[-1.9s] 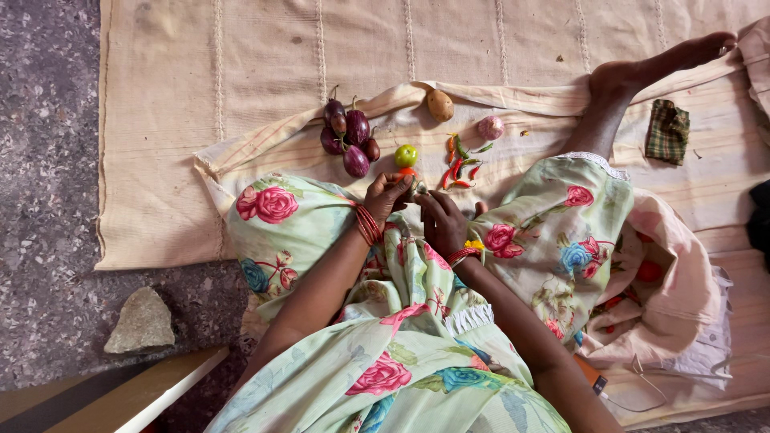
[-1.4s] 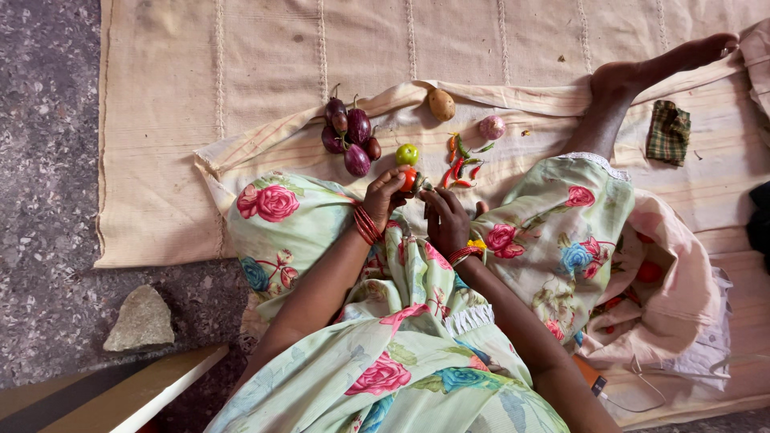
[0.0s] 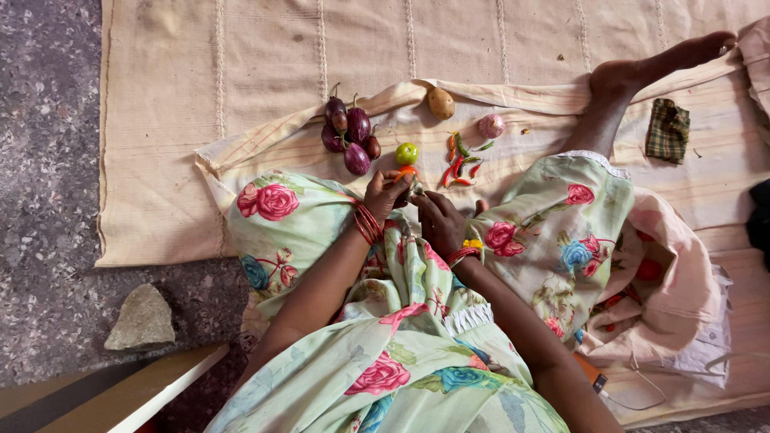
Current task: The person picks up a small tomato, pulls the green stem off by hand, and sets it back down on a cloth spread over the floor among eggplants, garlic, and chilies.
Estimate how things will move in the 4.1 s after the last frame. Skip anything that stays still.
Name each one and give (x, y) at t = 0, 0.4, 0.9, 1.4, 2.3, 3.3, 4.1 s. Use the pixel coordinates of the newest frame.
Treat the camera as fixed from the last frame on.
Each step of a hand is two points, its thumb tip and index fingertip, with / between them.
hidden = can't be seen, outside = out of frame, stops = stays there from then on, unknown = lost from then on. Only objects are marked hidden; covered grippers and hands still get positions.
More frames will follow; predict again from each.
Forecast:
left hand: (407, 176)/(401, 175) (408, 178)/(401, 177) (408, 181)/(406, 174) (416, 200)/(415, 178) (417, 197)/(411, 175) (418, 192)/(410, 167) (415, 182)/(414, 170)

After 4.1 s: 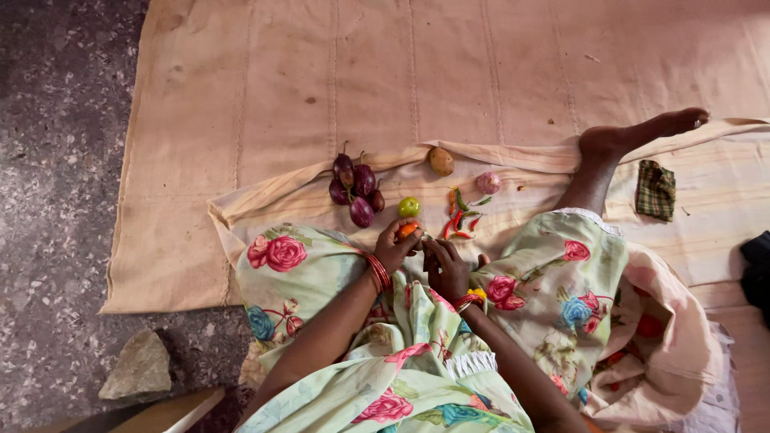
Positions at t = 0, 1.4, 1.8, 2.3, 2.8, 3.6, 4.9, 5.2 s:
left hand: (418, 234)/(417, 222) (417, 251)/(420, 232) (421, 243)/(425, 231) (416, 232)/(412, 221) (405, 222)/(406, 218) (413, 229)/(410, 226) (407, 226)/(409, 219) (405, 228)/(402, 216)
right hand: (432, 257)/(426, 240) (435, 247)/(431, 233) (428, 262)/(432, 234) (440, 251)/(439, 227) (434, 247)/(429, 232) (443, 252)/(436, 229) (440, 246)/(435, 230) (431, 254)/(425, 238)

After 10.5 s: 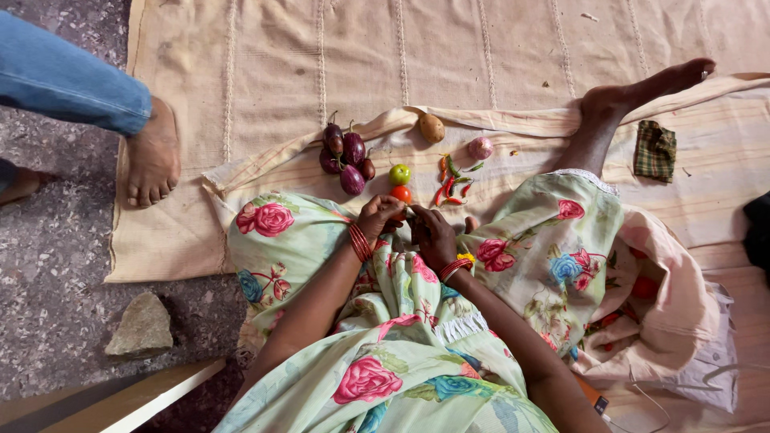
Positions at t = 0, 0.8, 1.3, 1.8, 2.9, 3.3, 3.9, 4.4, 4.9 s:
left hand: (399, 203)/(398, 200) (392, 206)/(398, 195) (388, 199)/(396, 198) (395, 205)/(401, 197) (398, 210)/(395, 199) (407, 217)/(406, 209) (404, 212)/(407, 210) stops

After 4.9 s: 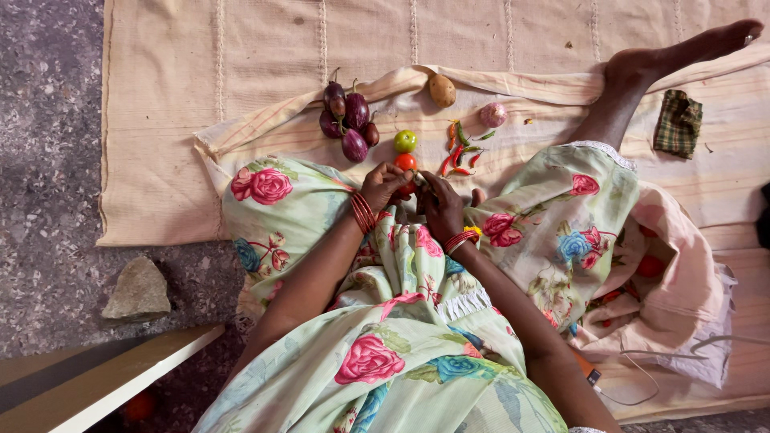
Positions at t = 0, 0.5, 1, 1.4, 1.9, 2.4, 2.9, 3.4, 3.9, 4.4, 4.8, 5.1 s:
small red tomato: (405, 186) (402, 178) (402, 174) (404, 175) (408, 179) (406, 181) (402, 180) (402, 170) stops
left hand: (408, 172)/(402, 172) (405, 176)/(402, 166) (401, 170)/(396, 162) (403, 173)/(403, 160) (401, 170)/(405, 169) (403, 170)/(408, 166) (400, 163)/(408, 167) (399, 158)/(402, 160) (397, 158)/(400, 160) (407, 166)/(410, 161) stops
right hand: (426, 191)/(423, 172) (427, 192)/(423, 172) (424, 193)/(421, 174) (427, 193)/(424, 171) (428, 187)/(427, 171) (427, 189)/(425, 172) (426, 190)/(424, 168) (422, 180)/(421, 164) (420, 180)/(420, 163) (416, 179)/(419, 162) stops

